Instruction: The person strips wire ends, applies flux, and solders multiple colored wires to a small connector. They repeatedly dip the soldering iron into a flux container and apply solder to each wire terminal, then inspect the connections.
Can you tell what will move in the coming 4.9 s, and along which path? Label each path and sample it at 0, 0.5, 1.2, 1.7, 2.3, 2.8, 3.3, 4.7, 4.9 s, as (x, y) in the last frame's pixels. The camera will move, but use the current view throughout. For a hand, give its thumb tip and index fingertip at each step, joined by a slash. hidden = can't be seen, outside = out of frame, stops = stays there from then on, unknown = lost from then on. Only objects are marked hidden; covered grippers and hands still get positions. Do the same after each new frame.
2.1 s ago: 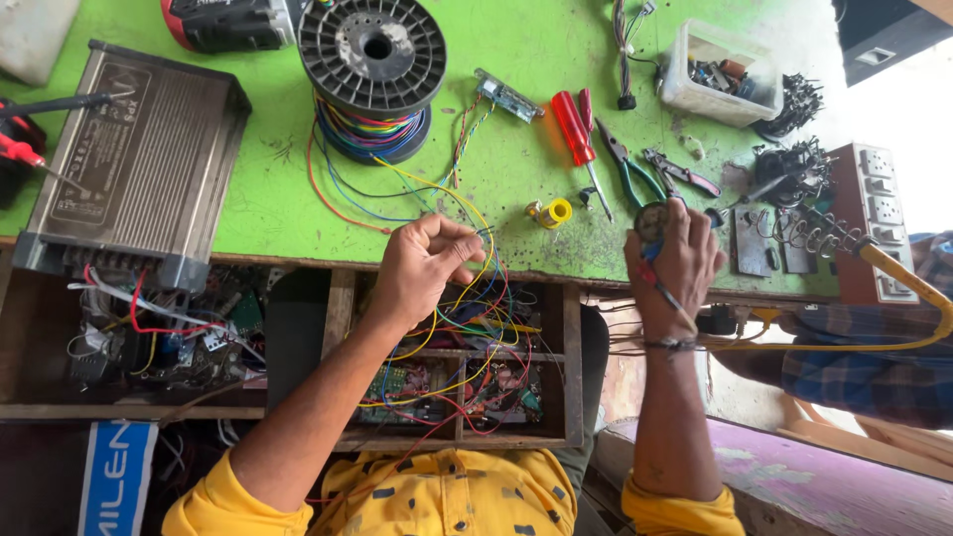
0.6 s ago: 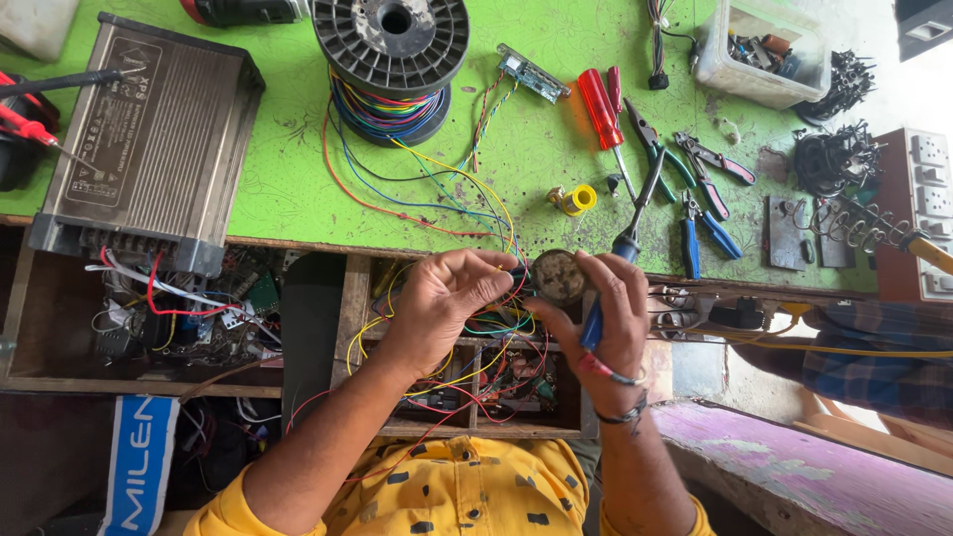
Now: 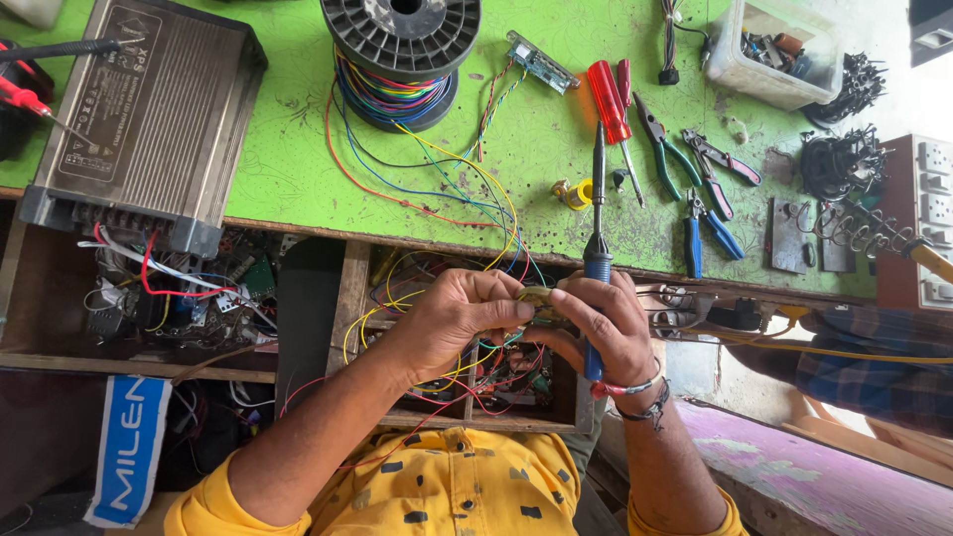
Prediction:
blue-handled soldering iron: (597, 250) (589, 251) (583, 248) (573, 248) (574, 236) (558, 245) (585, 239) (527, 132) (511, 133)
round metal flux tin: (538, 299) (535, 299) (534, 290) (530, 290) (531, 283) (527, 290) (558, 276) (588, 190) (588, 190)
small metal connector with colored wires: (521, 299) (518, 297) (502, 274) (500, 273) (503, 278) (502, 280) (507, 286) (449, 157) (432, 154)
left hand: (524, 312)/(522, 314) (516, 307)/(513, 315) (490, 285)/(488, 296) (492, 280)/(487, 284) (501, 284)/(494, 299) (498, 285)/(491, 298) (492, 293)/(505, 293) (446, 142)/(433, 152) (430, 130)/(424, 140)
right hand: (527, 341)/(554, 293) (526, 334)/(544, 293) (508, 320)/(551, 264) (501, 316)/(543, 262) (509, 308)/(540, 264) (516, 309)/(525, 273) (522, 291)/(554, 250) (446, 176)/(462, 149) (435, 175)/(445, 138)

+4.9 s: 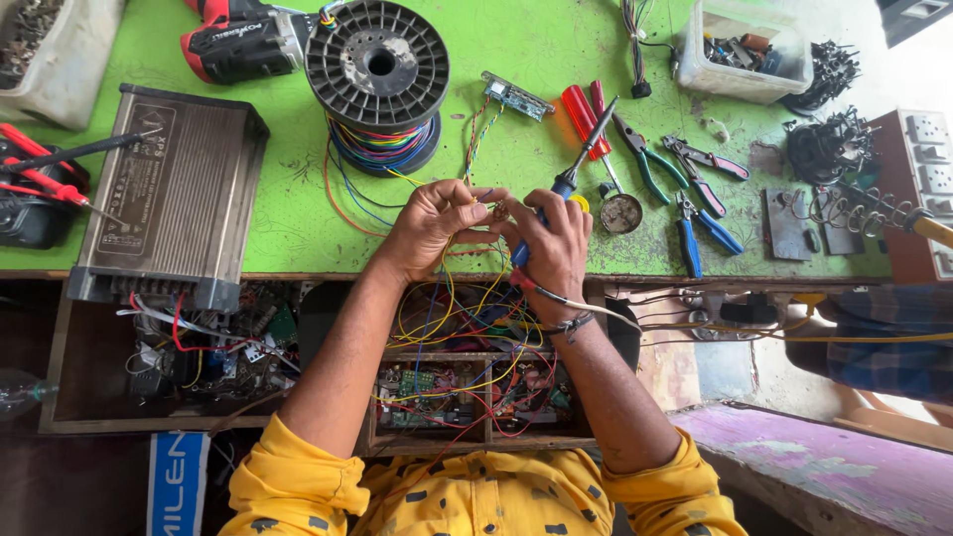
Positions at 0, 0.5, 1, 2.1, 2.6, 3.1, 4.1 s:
blue-handled soldering iron: (566, 182) (563, 188) (569, 185) (610, 280) (556, 280) (552, 276) (561, 276)
small metal connector with colored wires: (496, 211) (496, 223) (497, 215) (479, 218) (477, 209) stops
left hand: (498, 193)/(493, 201) (497, 205)/(484, 210) (500, 203)/(487, 213) (478, 213)/(462, 217) (478, 201)/(464, 205) stops
right hand: (495, 229)/(504, 194) (503, 226)/(510, 211) (509, 219)/(515, 207) (617, 322)/(625, 302) (566, 301)/(581, 286) (560, 295)/(575, 283) (575, 299)/(588, 285)

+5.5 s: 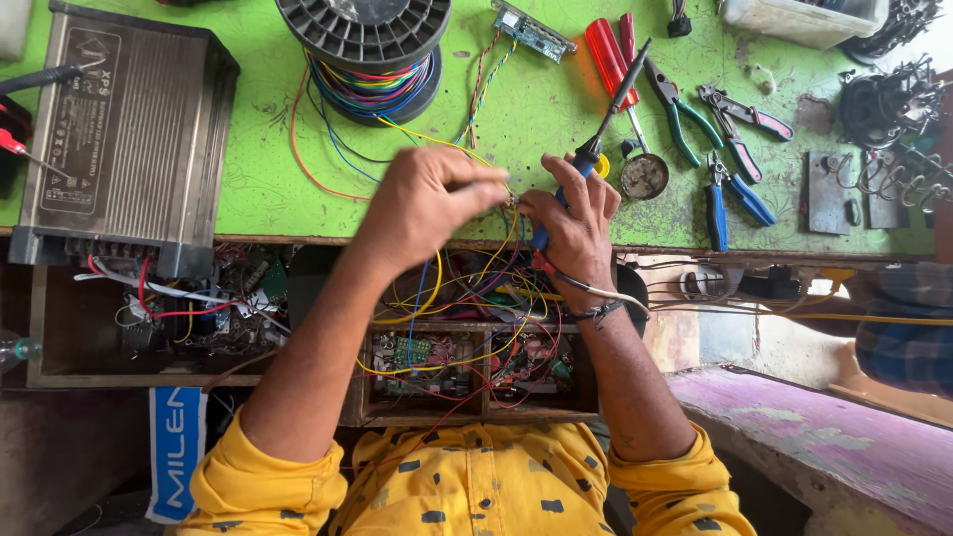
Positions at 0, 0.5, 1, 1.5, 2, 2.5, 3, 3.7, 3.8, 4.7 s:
blue-handled soldering iron: (587, 155) (581, 155) (591, 167) (673, 290) (656, 285) (661, 289) (603, 270) (594, 265) (594, 265) (599, 218)
small metal connector with colored wires: (509, 201) (498, 200) (497, 206) (490, 205) stops
left hand: (500, 194)/(501, 177) (495, 196)/(487, 212) (493, 195)/(487, 200) (484, 198)/(471, 206) stops
right hand: (517, 215)/(523, 198) (513, 219)/(517, 200) (543, 236)/(534, 213) (698, 308)/(714, 297) (676, 300)/(690, 293) (678, 304)/(691, 298) (638, 287)/(643, 269) (627, 281)/(629, 264) (627, 280)/(632, 263) (552, 251)/(555, 247)

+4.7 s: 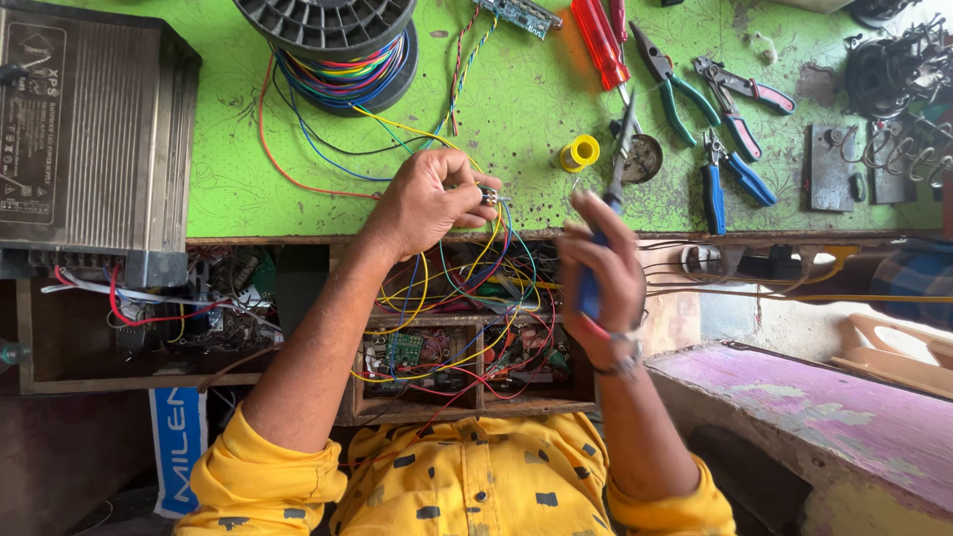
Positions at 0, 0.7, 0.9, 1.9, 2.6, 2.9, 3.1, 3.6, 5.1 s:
blue-handled soldering iron: (612, 204) (573, 146) (569, 147) (553, 154) (579, 273) (573, 273) (571, 269) (573, 270) (889, 306)
small metal connector with colored wires: (490, 197) (488, 195) (485, 200) (474, 199) (470, 204) (468, 205) (468, 205) (469, 205) (464, 211)
left hand: (488, 184)/(474, 190) (461, 174)/(441, 145) (489, 215)/(478, 207) (476, 193)/(461, 195) (464, 213)/(454, 212) (465, 212)/(456, 214) (467, 211)/(455, 213) (467, 213)/(455, 213) (466, 208)/(460, 206)
right hand: (562, 241)/(564, 237) (503, 210)/(496, 193) (499, 213)/(493, 193) (490, 216)/(486, 192) (622, 299)/(633, 276) (609, 293)/(617, 274) (609, 290)/(618, 271) (610, 287)/(617, 269) outside/(925, 325)

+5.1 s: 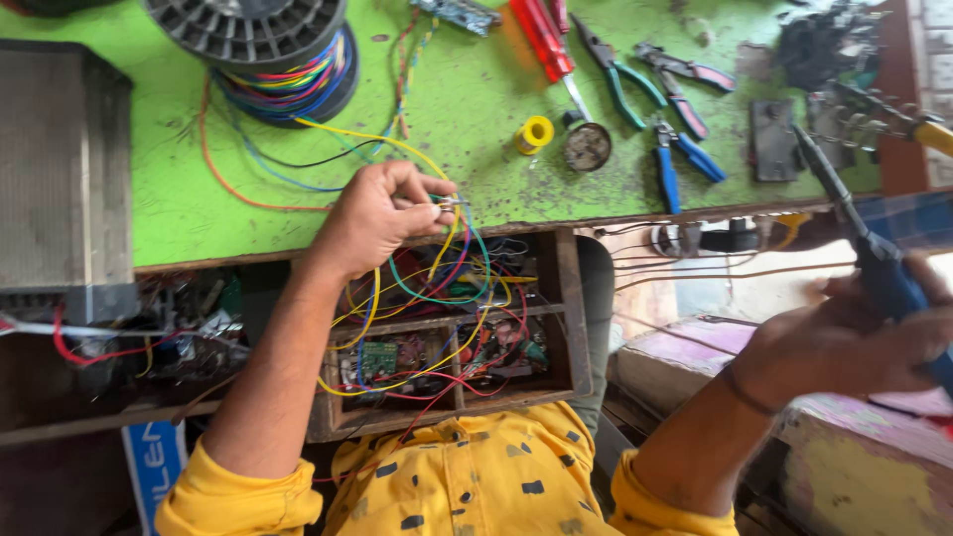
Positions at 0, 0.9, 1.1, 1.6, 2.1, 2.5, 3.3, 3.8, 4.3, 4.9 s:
blue-handled soldering iron: (879, 261) (899, 129) stops
small metal connector with colored wires: (444, 205) (392, 120) (305, 4) (9, 80) outside (99, 162) outside outside outside outside
left hand: (445, 202)/(438, 200) (411, 128)/(376, 100) (350, 27)/outside (38, 73)/outside (29, 83)/outside (139, 160)/(89, 124) outside outside outside outside
right hand: outside/(911, 277) (548, 218)/(573, 135) (332, 199)/(327, 134) (388, 216)/(380, 215) (365, 213)/(368, 212) (268, 246)/(289, 188) (288, 240)/(279, 221) (327, 235)/(323, 225) (321, 238)/(322, 220) (327, 232)/(314, 221)

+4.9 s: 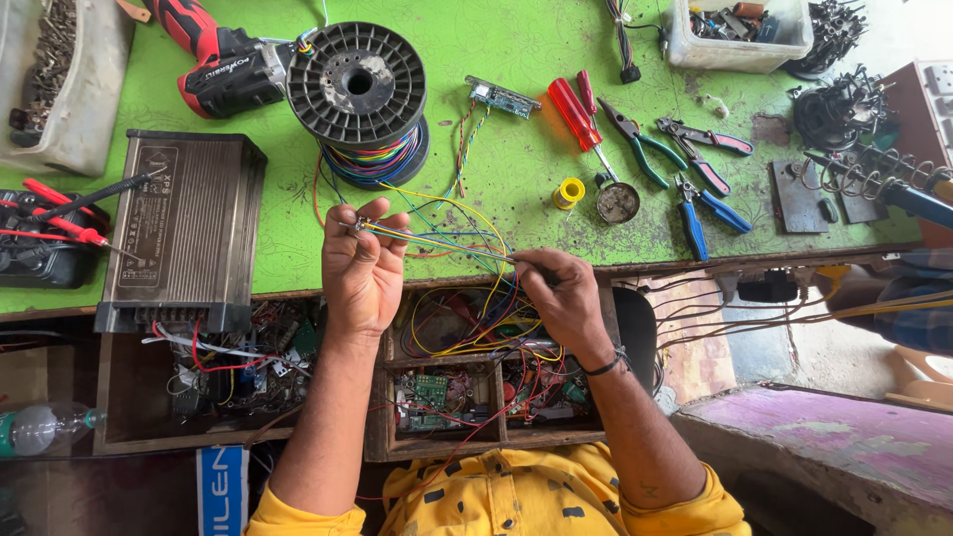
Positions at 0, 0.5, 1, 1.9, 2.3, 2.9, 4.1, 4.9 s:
small metal connector with colored wires: (356, 225) (461, 266) (462, 272) (459, 265) (462, 273) (451, 278) (411, 220) (331, 195)
blue-handled wire cutters: (701, 213) (701, 213) (701, 213) (512, 307) (513, 303) (511, 309) (674, 217) (655, 219)
left hand: (365, 228)/(351, 206) (498, 274)/(495, 258) (491, 281)/(481, 279) (489, 274)/(484, 274) (490, 284)/(491, 280) (481, 287)/(487, 284) (411, 196)/(429, 193) (350, 207)/(337, 190)
right hand: (521, 267)/(512, 261) (510, 274)/(508, 261) (608, 219)/(674, 177) (488, 332)/(493, 285) (490, 320)/(489, 300) (493, 329)/(491, 301) (635, 201)/(690, 177) (589, 233)/(577, 230)

